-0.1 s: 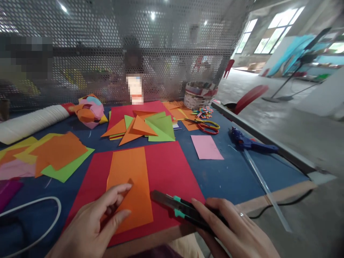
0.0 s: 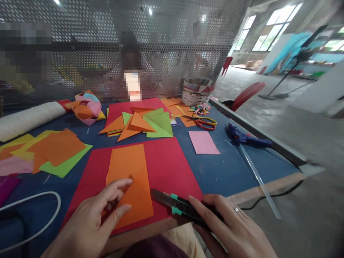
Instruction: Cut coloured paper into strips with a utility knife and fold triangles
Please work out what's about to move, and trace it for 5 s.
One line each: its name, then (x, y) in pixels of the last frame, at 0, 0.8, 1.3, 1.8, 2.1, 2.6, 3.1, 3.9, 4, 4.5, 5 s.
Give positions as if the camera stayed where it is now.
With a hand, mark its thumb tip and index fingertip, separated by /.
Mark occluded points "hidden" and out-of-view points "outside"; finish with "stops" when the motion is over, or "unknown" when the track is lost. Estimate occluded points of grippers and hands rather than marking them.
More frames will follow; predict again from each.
black and green utility knife: (184, 208) (183, 235) (181, 241) (175, 247) (168, 247) (162, 249) (155, 252) (150, 254) (149, 253) (143, 254) (141, 255)
long orange paper strip: (131, 182) (120, 206) (114, 210) hidden hidden hidden hidden hidden hidden (107, 209) (107, 209)
left hand: (127, 200)/(128, 183) (141, 207)/(155, 184) (141, 205)/(156, 186) unknown
right hand: (202, 218)/(187, 198) (201, 244)/(179, 218) (203, 257)/(170, 223) outside/(166, 227) outside/(162, 229) outside/(155, 230) outside/(149, 231) outside/(143, 236) outside/(143, 235) outside/(138, 235) outside/(136, 236)

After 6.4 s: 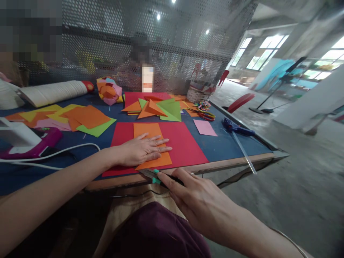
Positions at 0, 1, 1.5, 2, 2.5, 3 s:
black and green utility knife: (162, 179) (188, 164) (197, 135) (204, 131) stops
long orange paper strip: (150, 144) (152, 142) (157, 131) stops
small orange paper piece: hidden hidden (160, 150) (162, 102) (107, 103) (107, 103)
left hand: (162, 155)/(170, 150) (159, 156)/(168, 144) (160, 162)/(152, 151) (161, 111)/(157, 109) (151, 117)/(148, 111) (142, 130)/(139, 124)
right hand: (177, 192)/(155, 173) (202, 177)/(182, 159) (200, 137)/(195, 126) (196, 140)/(188, 128) (169, 152)/(160, 144) (156, 167)/(152, 147)

